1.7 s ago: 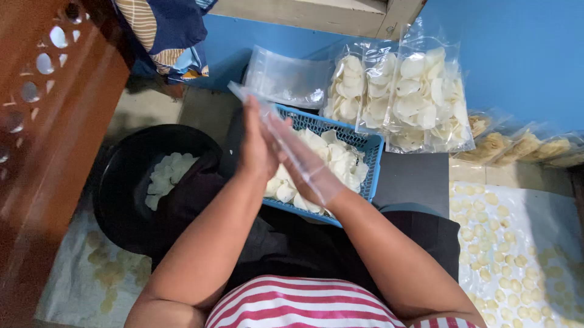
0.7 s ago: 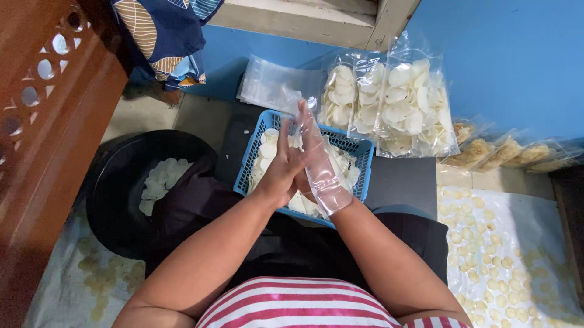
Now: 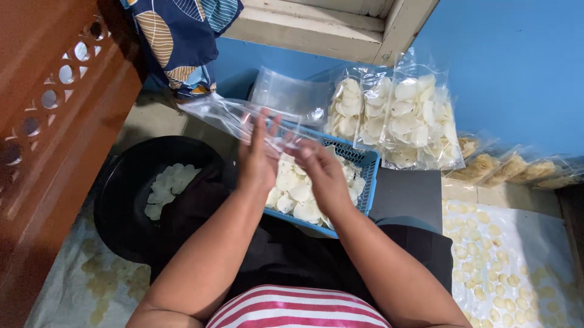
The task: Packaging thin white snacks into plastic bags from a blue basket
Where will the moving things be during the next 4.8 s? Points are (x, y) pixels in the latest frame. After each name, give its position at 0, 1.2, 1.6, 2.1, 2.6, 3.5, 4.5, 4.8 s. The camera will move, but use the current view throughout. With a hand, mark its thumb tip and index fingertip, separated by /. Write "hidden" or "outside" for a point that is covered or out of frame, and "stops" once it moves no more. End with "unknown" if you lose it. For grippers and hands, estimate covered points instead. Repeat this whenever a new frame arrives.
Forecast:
clear plastic zip bag: (245, 123) (313, 179) (316, 170) (293, 132) (295, 124) (294, 135) (294, 119) (296, 128)
left hand: (256, 118)/(250, 110) (337, 208)/(326, 133) (331, 204)/(319, 133) (315, 158)/(277, 99) (313, 166)/(277, 103) (311, 167)/(284, 108) (312, 156)/(273, 105) (316, 158)/(277, 105)
right hand: (307, 150)/(297, 143) (324, 172)/(328, 170) (331, 175)/(319, 147) (355, 130)/(351, 111) (300, 206)/(292, 179) (372, 126)/(363, 119) (304, 196)/(313, 172) (309, 192)/(311, 184)

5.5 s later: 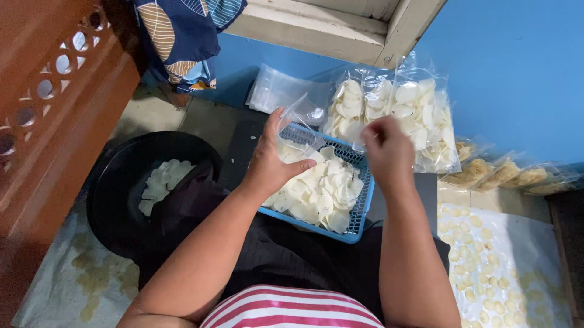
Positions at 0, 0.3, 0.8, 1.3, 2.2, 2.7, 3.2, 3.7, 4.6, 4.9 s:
clear plastic zip bag: (297, 138) (307, 144) (275, 122) (275, 129) (278, 116) (309, 143) (316, 148) (325, 158) (272, 134) (284, 151)
thin white chip: hidden hidden hidden hidden hidden hidden hidden hidden (268, 109) (269, 128)
thin white chip: (357, 133) (340, 131) hidden hidden hidden hidden hidden hidden hidden hidden
left hand: (315, 166)/(280, 107) (325, 180)/(300, 118) (299, 141)/(261, 100) (275, 138)/(273, 99) (250, 117)/(265, 95) (297, 146)/(306, 128) (296, 145)/(307, 128) (314, 160)/(328, 145) (272, 137)/(300, 140) (294, 151)/(314, 157)
right hand: (368, 134)/(369, 132) (350, 128)/(355, 128) (330, 156)/(324, 152) (309, 177)/(314, 179) (310, 141)/(306, 145) (346, 136)/(332, 131) (353, 139)/(337, 136) (337, 170)/(344, 169) (288, 185)/(276, 175) (287, 167)/(279, 151)

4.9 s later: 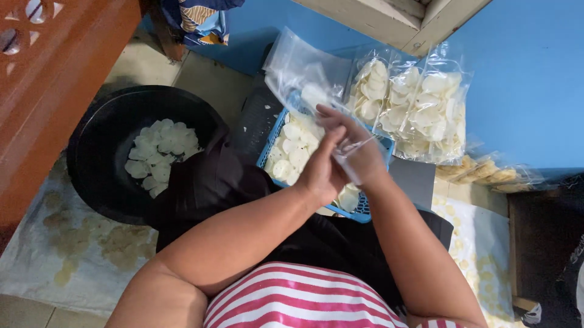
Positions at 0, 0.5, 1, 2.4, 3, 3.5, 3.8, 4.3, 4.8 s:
clear plastic zip bag: (327, 123) (315, 123) (324, 101) (357, 150) (357, 142) (331, 82) (331, 92) (337, 106) (347, 117)
thin white chip: (315, 97) (305, 105) (289, 89) hidden hidden hidden hidden hidden hidden
left hand: (340, 125)/(354, 133) (335, 118)/(344, 128) (352, 141)/(351, 139) (345, 176)/(377, 108) (352, 182)/(375, 106) (334, 113)/(320, 50) (344, 124)/(333, 56) (339, 140)/(339, 66) (351, 152)/(359, 71)
right hand: (328, 140)/(321, 123) (325, 137)/(313, 114) (396, 119)/(392, 118) (381, 180)/(367, 164) (368, 165)/(369, 158) (358, 143)/(354, 137) (316, 187)/(324, 163) (373, 131)/(370, 118) (416, 110)/(418, 92)

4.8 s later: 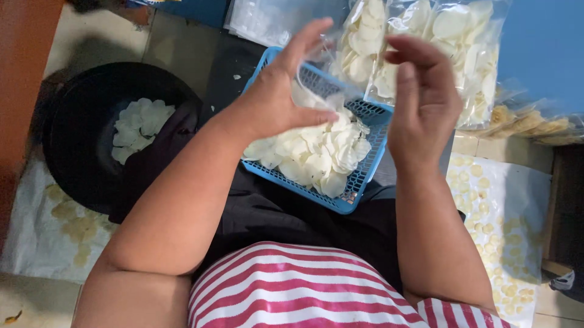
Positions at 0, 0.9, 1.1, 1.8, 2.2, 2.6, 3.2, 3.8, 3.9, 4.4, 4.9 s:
clear plastic zip bag: (319, 84) (305, 49) (308, 49) (310, 55) (306, 62) (313, 60) (334, 94) (315, 53) (315, 54) (327, 88) (326, 68)
thin white chip: hidden hidden hidden hidden hidden (347, 116) (385, 49) hidden hidden hidden hidden
left hand: (331, 124)/(326, 22) (315, 87)/(293, 1) (315, 89)/(296, 3) (318, 94)/(302, 6) (328, 93)/(300, 9) (330, 109)/(309, 13) (334, 137)/(338, 43) (330, 91)/(300, 13) (331, 92)/(303, 15) (333, 124)/(326, 40) (337, 115)/(325, 24)
right hand: (401, 67)/(402, 43) (299, 182)/(282, 170) (301, 183)/(287, 171) (297, 196)/(292, 163) (326, 163)/(329, 148) (360, 121)/(358, 117) (402, 66)/(394, 55) (352, 129)/(348, 108) (351, 122)/(351, 118) (426, 58)/(412, 50) (414, 61)/(394, 68)

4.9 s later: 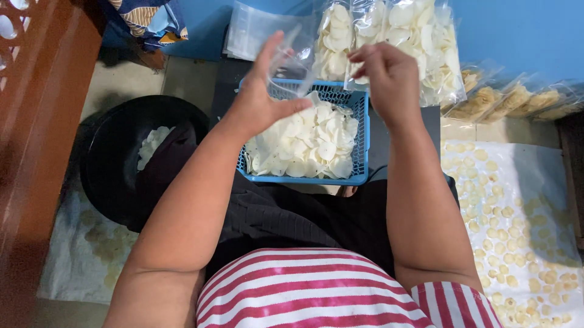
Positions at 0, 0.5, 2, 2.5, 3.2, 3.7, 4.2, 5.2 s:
clear plastic zip bag: (290, 71) (263, 59) (273, 59) (274, 55) (291, 82) (294, 85) (282, 84) (275, 64)
thin white chip: hidden hidden hidden (313, 96) (341, 60) (322, 76) hidden hidden
left hand: (311, 110)/(280, 34) (289, 78)/(243, 17) (294, 89)/(248, 28) (297, 88)/(249, 25) (311, 121)/(291, 43) (313, 125)/(298, 47) (308, 115)/(286, 39) (301, 93)/(250, 26)
right hand: (368, 49)/(353, 59) (330, 140)/(329, 134) (315, 121)/(316, 107) (316, 108)/(323, 106) (355, 60)/(362, 44) (337, 71)/(334, 61) (349, 58)/(341, 51) (323, 109)/(317, 105)

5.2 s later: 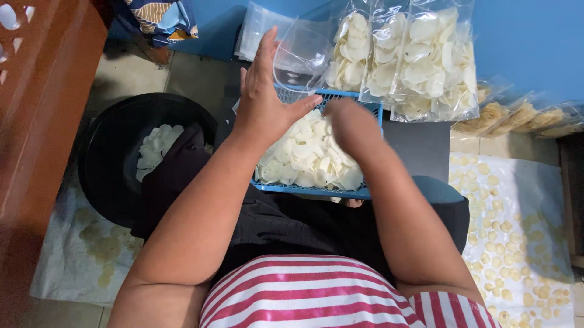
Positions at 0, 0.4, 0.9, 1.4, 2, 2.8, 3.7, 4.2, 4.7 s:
clear plastic zip bag: (294, 73) (313, 88) (318, 91) (284, 61) (282, 63) (306, 80) (296, 87) (274, 86) (270, 66)
thin white chip: hidden (371, 72) (336, 95) hidden hidden hidden hidden hidden hidden
left hand: (316, 102)/(273, 33) (333, 126)/(307, 48) (335, 136)/(320, 54) (306, 88)/(253, 26) (310, 95)/(254, 27) (326, 117)/(292, 40) (301, 111)/(302, 23) (262, 111)/(285, 20) (287, 69)/(260, 15)
right hand: (335, 119)/(328, 114) (383, 75)/(397, 70) (353, 87)/(353, 86) (318, 150)/(315, 134) (302, 157)/(299, 152) (384, 77)/(383, 73) (396, 62)/(387, 44) (341, 90)/(310, 90) (303, 160)/(293, 132)

